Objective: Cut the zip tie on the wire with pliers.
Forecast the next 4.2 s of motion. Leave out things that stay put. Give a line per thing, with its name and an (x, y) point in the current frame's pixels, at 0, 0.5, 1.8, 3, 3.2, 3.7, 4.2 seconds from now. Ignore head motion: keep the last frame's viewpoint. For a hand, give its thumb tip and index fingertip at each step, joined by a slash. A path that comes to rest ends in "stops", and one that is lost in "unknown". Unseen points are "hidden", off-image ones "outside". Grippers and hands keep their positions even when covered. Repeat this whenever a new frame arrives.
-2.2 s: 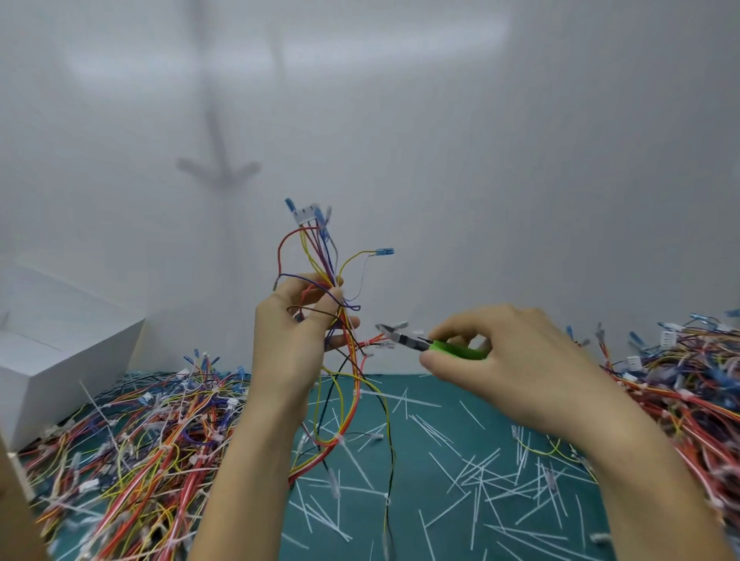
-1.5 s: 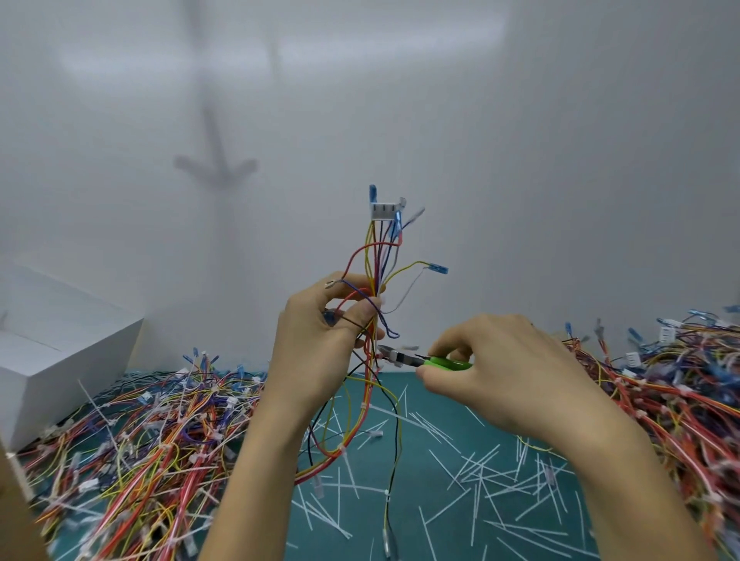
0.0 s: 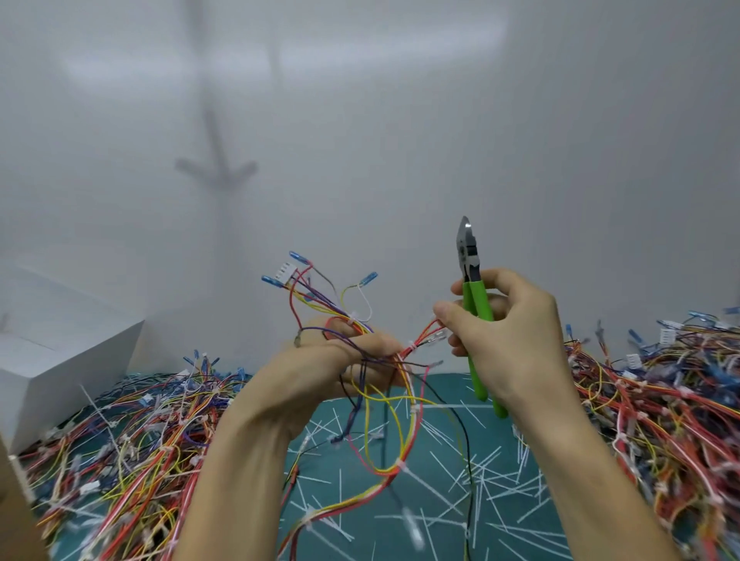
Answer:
multicolored wire harness: (391, 364) (372, 341) (367, 341) (363, 342) (362, 341) stops
green-handled cutting pliers: (478, 303) (450, 320) (457, 364) (456, 369) (457, 369) (451, 366) (449, 372)
right hand: (435, 301)/(451, 293) (411, 324)/(425, 322) (422, 366)/(445, 370) (420, 375)/(445, 374) (420, 372)/(442, 368) (414, 370)/(437, 381) (416, 369)/(436, 399)

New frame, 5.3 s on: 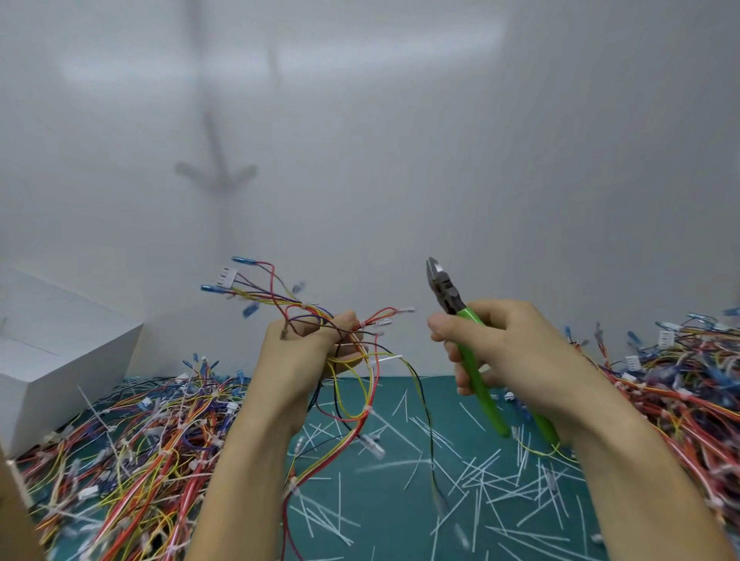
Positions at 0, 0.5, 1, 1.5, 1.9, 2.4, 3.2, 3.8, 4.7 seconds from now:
multicolored wire harness: (356, 347) (381, 318) (387, 319) (397, 314) (390, 318) (378, 318) (365, 319) (365, 320) (356, 338)
green-handled cutting pliers: (468, 330) (442, 336) (452, 328) (463, 333) (458, 336) (450, 331) (435, 359) (437, 362) (439, 373)
left hand: (348, 317)/(355, 328) (351, 304)/(369, 301) (418, 326)/(410, 321) (410, 314)/(419, 313) (392, 311)/(409, 308) (378, 311)/(374, 308) (379, 319)/(371, 310) (376, 324)/(366, 314) (345, 326)/(347, 327)
right hand: (427, 315)/(433, 344) (403, 324)/(420, 350) (419, 315)/(421, 344) (430, 329)/(427, 348) (416, 316)/(430, 352) (418, 302)/(434, 343) (401, 342)/(438, 366) (399, 346)/(436, 373) (399, 360)/(430, 391)

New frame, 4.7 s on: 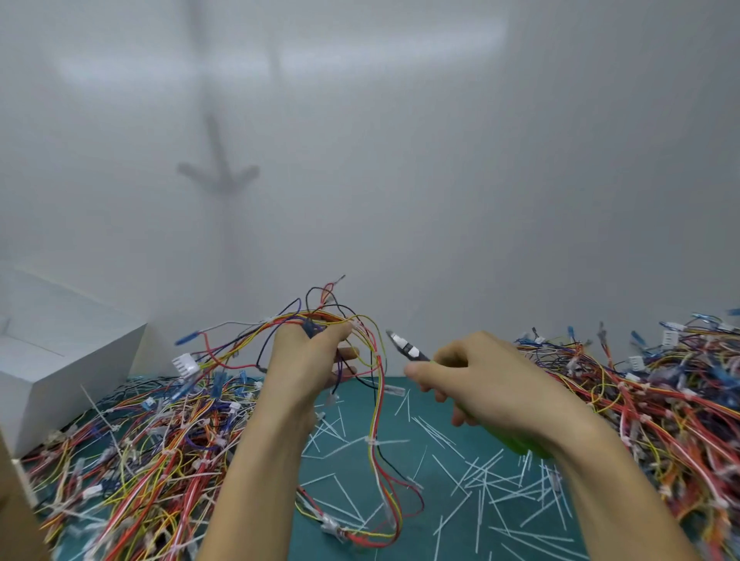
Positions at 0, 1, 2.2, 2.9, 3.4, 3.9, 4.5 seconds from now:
multicolored wire harness: (358, 338) (376, 317) (369, 312) stops
green-handled cutting pliers: (442, 372) (453, 349) (441, 372) stops
left hand: (348, 325)/(350, 327) (371, 311)/(374, 306) (353, 300)/(363, 292) stops
right hand: (402, 359)/(433, 390) (426, 308)/(428, 360) (410, 328)/(421, 393) stops

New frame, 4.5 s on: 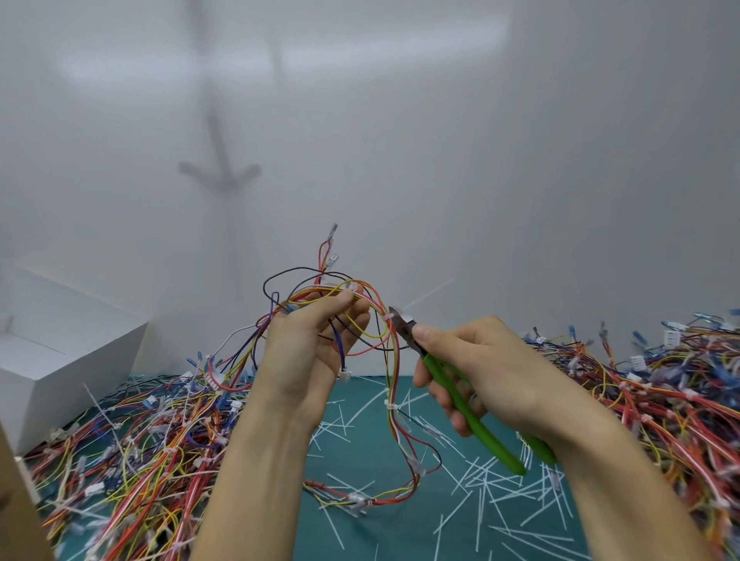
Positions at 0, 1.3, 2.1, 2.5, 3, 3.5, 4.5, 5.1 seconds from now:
multicolored wire harness: (370, 307) (406, 329) (434, 371) (416, 376) (366, 375) (350, 366) (374, 347) (336, 339)
green-handled cutting pliers: (439, 368) (463, 327) (498, 312) (491, 312) (498, 346) (442, 405) (457, 340) (428, 379)
left hand: (355, 295)/(362, 286) (355, 289)/(391, 307) (402, 347)/(397, 357) (416, 376)/(418, 381) (370, 336)/(380, 344) (357, 322)/(366, 324) (409, 357)/(418, 346) (380, 324)/(370, 316)
right hand: (412, 325)/(420, 390) (410, 339)/(437, 336) (441, 315)/(470, 308) (440, 301)/(460, 308) (469, 351)/(465, 354) (411, 410)/(420, 407) (408, 343)/(411, 334) (392, 332)/(397, 383)

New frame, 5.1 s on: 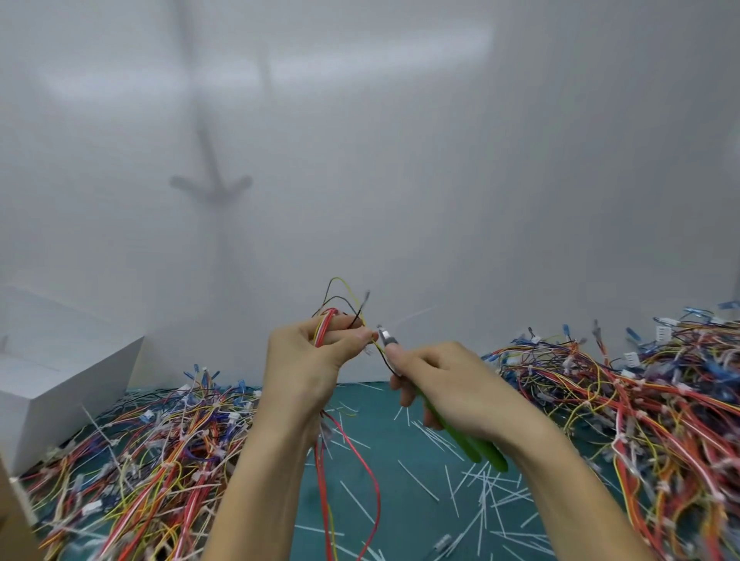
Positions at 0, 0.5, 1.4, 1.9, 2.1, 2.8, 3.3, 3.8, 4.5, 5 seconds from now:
multicolored wire harness: (330, 347) (322, 346) (321, 340) (325, 335) (324, 334) (320, 348) (330, 375) (344, 361) (357, 356) (364, 357)
green-handled cutting pliers: (422, 384) (415, 371) (412, 366) (418, 366) (419, 367) (414, 374) (424, 361) (447, 380) (413, 371) (410, 366)
left hand: (373, 331)/(363, 323) (361, 324)/(350, 315) (367, 323)/(351, 314) (371, 324)/(356, 311) (371, 322)/(355, 310) (349, 304)/(352, 319) (334, 315)/(360, 312) (331, 307)/(353, 300) (333, 301)/(351, 296) (344, 301)/(359, 303)
right hand: (385, 339)/(392, 389) (383, 345)/(408, 379) (382, 342)/(408, 381) (389, 342)/(413, 384) (387, 338)/(412, 381) (381, 335)/(413, 383) (391, 332)/(410, 375) (413, 338)/(422, 389) (376, 352)/(396, 393) (372, 351)/(402, 387)

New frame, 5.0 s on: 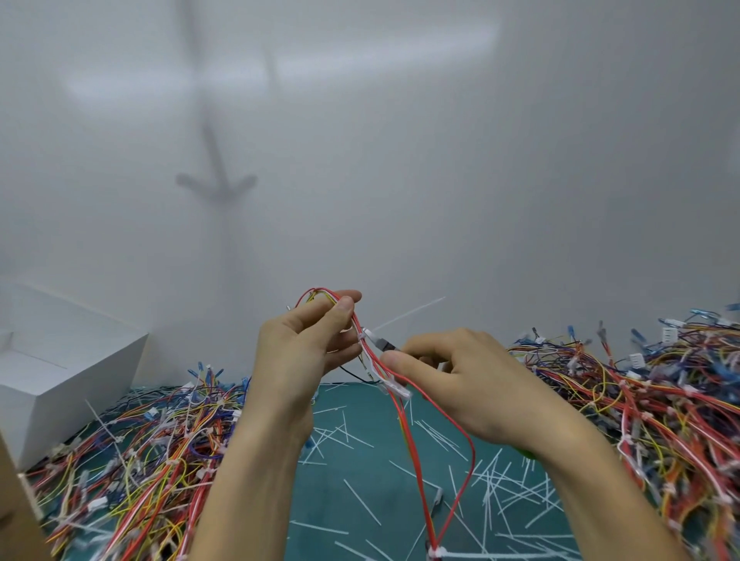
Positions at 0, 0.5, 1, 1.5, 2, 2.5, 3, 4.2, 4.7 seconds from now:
multicolored wire harness: (370, 356) (372, 356) (373, 358) (372, 357) (368, 355) (370, 347) (399, 357) (374, 372) (373, 373)
green-handled cutting pliers: (416, 365) (419, 367) (419, 369) (418, 369) (412, 381) (415, 368) (446, 342) (443, 364) (433, 367)
left hand: (350, 300)/(365, 302) (351, 302)/(363, 297) (354, 304)/(365, 300) (353, 304)/(367, 300) (347, 297)/(361, 293) (342, 288)/(356, 284) (373, 307)/(398, 326) (370, 333)/(377, 320) (379, 336)/(386, 319)
right hand: (378, 349)/(407, 386) (383, 351)/(416, 380) (384, 353)/(414, 382) (382, 352)/(418, 381) (376, 344)/(418, 404) (385, 320)/(396, 380) (396, 340)/(409, 357) (409, 338)/(428, 380) (400, 340)/(416, 391)

